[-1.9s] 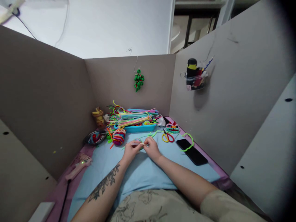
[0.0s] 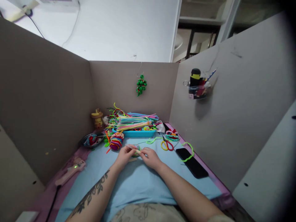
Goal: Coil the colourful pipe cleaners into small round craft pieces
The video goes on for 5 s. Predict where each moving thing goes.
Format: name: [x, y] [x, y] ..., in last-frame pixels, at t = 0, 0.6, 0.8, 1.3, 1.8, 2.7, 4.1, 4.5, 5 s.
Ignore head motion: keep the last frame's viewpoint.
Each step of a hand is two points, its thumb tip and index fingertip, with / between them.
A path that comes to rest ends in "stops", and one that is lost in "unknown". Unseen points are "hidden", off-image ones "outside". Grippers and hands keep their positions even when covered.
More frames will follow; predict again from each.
right hand: [140, 153]/[139, 157] [138, 155]/[140, 159] [139, 154]/[139, 158] [139, 151]/[139, 152] [140, 156]/[139, 161] [141, 151]/[140, 152] [139, 153]/[138, 155] [139, 151]/[139, 151] [139, 153]/[136, 152]

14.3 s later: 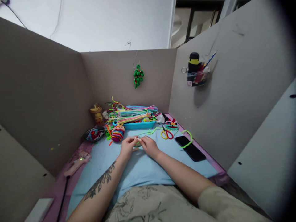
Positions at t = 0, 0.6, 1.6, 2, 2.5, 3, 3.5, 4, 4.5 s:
thin metal rod: [144, 144] [144, 143] [149, 155] [142, 144] stops
right hand: [140, 141]/[139, 142] [139, 140]/[140, 143] [139, 145]/[140, 150] [137, 143]/[139, 149] [139, 140]/[140, 144] [139, 140]/[142, 147] [140, 142]/[140, 145] [138, 142]/[136, 142] [137, 142]/[139, 149]

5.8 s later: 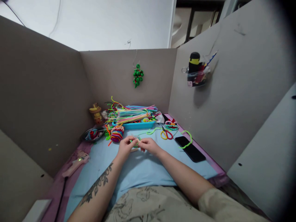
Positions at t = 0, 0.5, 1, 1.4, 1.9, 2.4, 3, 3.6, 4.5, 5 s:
peach pipe cleaner: [138, 142] [138, 141] [134, 138] [133, 138] [116, 133] [140, 139] [145, 138] [141, 142] stops
thin metal rod: [141, 143] [142, 143] [131, 135] [131, 136] [155, 140] [158, 140] stops
short peach pipe cleaner coil: [134, 150] [134, 150] [134, 150] [134, 150] [134, 150] [135, 149] [136, 148] [138, 142] stops
left hand: [137, 140]/[137, 141] [137, 140]/[137, 140] [132, 136]/[131, 133] [138, 141]/[136, 136] [123, 133]/[120, 131] [142, 148]/[140, 136] [137, 151]/[137, 150] [138, 142]/[139, 143] stops
right hand: [138, 144]/[139, 149] [137, 142]/[140, 148] [138, 142]/[137, 146] [138, 142]/[139, 145] [148, 138]/[147, 139] [137, 142]/[137, 142] [144, 141]/[142, 139] [141, 143]/[140, 141] [139, 144]/[140, 144] [139, 143]/[141, 143]

